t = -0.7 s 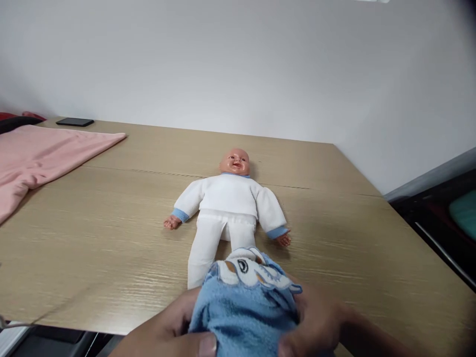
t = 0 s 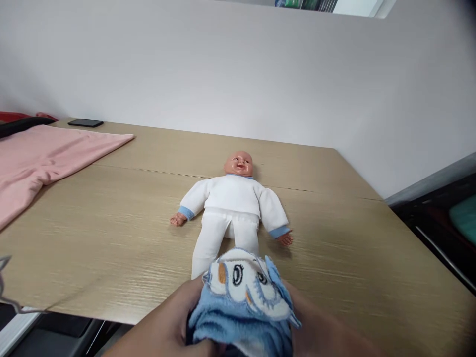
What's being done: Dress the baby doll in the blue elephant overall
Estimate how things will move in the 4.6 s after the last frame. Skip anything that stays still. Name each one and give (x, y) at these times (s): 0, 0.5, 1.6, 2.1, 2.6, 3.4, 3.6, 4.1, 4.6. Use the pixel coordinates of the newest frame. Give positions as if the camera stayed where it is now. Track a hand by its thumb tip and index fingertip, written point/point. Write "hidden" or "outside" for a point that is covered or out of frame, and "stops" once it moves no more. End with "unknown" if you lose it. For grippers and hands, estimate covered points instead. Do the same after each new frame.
blue elephant overall: (241, 309) (214, 337) (218, 296) (224, 269) (234, 268) (248, 285) (247, 283) (244, 274) (245, 265)
left hand: (226, 352)/(240, 285) outside/(202, 309) (199, 283)/(201, 261) (200, 267)/(206, 249) (192, 257)/(193, 250) (237, 298)/(246, 268) (241, 297)/(239, 273) (240, 287)/(243, 273) (257, 261)/(259, 262)
right hand: outside/(223, 314) (234, 343)/(234, 330) (224, 299)/(221, 277) (225, 280)/(226, 252) (261, 267)/(243, 241) (272, 304)/(273, 297) (264, 276)/(252, 277) (268, 271)/(254, 273) (263, 287)/(253, 297)

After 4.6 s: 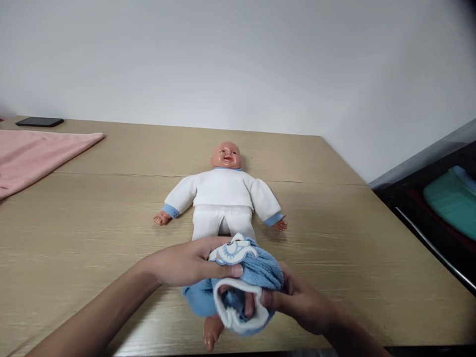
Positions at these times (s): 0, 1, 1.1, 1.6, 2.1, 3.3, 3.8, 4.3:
blue elephant overall: (238, 280) (251, 312) (252, 313) (250, 307) (249, 300) (247, 284) (247, 287) (245, 273)
left hand: (250, 279)/(253, 273) (235, 310)/(237, 293) (232, 309)/(238, 292) (231, 304)/(241, 280) (239, 299)/(241, 271) (242, 299)/(244, 290) (244, 334)/(256, 277) (240, 254)/(239, 252)
right hand: (259, 305)/(249, 310) (263, 323)/(259, 285) (267, 327)/(259, 295) (266, 338)/(260, 289) (270, 325)/(258, 289) (266, 288)/(264, 273) (287, 344)/(275, 290) (262, 253)/(264, 251)

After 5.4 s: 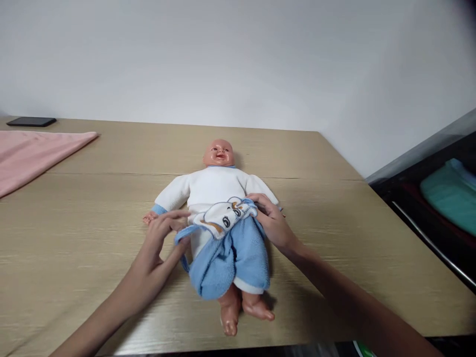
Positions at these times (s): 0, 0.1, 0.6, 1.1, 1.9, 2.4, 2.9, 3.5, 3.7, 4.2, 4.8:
blue elephant overall: (229, 248) (229, 246) (223, 243) (221, 222) (225, 230) (226, 239) (228, 247) (227, 239) (227, 228) stops
baby doll: (220, 205) (220, 205) (220, 205) (221, 203) (224, 208) (226, 213) (229, 221) (229, 216) (228, 208) stops
left hand: (188, 234)/(187, 237) (190, 229)/(190, 230) (195, 227)/(199, 216) (209, 193)/(207, 195) (202, 199)/(197, 202) (195, 217)/(195, 207) (195, 223)/(205, 217) (198, 209)/(203, 204) (202, 191)/(205, 191) (202, 197)/(203, 202) (199, 192)/(205, 193)
right hand: (247, 207)/(243, 204) (246, 207)/(243, 204) (238, 209)/(235, 208) (235, 192)/(234, 193) (248, 204)/(253, 209) (256, 209)/(250, 208) (259, 208)/(251, 210) (255, 207)/(260, 209) (253, 189)/(256, 194) (256, 204)/(254, 204) (261, 196)/(251, 194)

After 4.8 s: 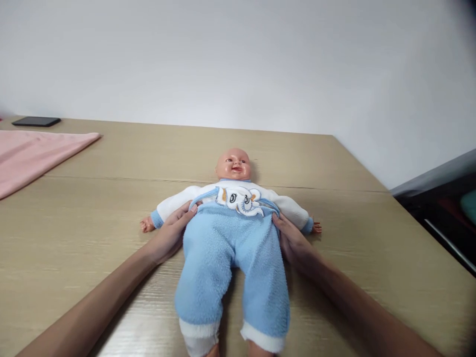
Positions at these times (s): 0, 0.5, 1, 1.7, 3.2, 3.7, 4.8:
left hand: (200, 207)/(208, 205) (195, 210)/(193, 217) (202, 208)/(204, 209) (190, 215)/(194, 212) unknown
right hand: (271, 213)/(259, 207) (274, 215)/(273, 221) (287, 213)/(291, 208) (184, 205)/(178, 205) (211, 190)/(211, 187) (212, 181)/(213, 177) (262, 207)/(264, 208)

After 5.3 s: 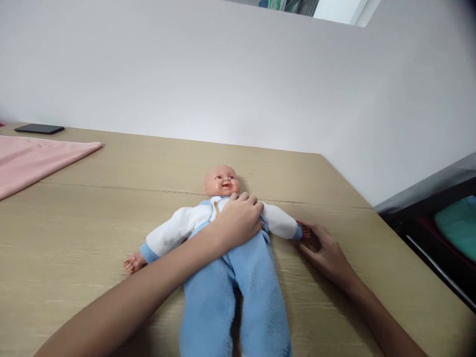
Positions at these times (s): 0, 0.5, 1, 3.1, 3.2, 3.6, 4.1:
blue elephant overall: (233, 270) (231, 269) (233, 267) (238, 267) (238, 267) (236, 259) (236, 261)
left hand: (264, 222)/(259, 213) (270, 221)/(265, 218) (276, 219)/(268, 219) (248, 201)/(253, 195) (247, 200)/(252, 194) (240, 199)/(246, 193) (248, 199)/(249, 194)
right hand: (295, 239)/(295, 222) (284, 218)/(294, 206) (263, 235)/(259, 226) (250, 204)/(246, 197) (252, 211)/(246, 197) (287, 222)/(274, 208) (289, 224)/(289, 205)

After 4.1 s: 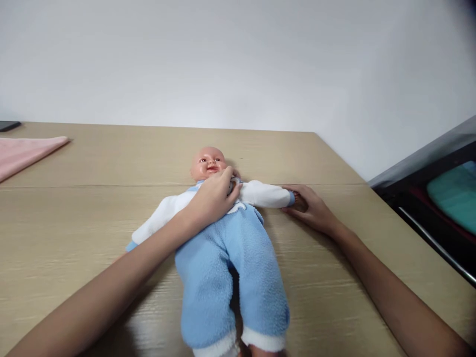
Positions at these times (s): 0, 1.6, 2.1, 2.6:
right hand: (284, 209)/(284, 189) (277, 327)/(278, 264) (291, 227)/(294, 196) (282, 205)/(288, 187)

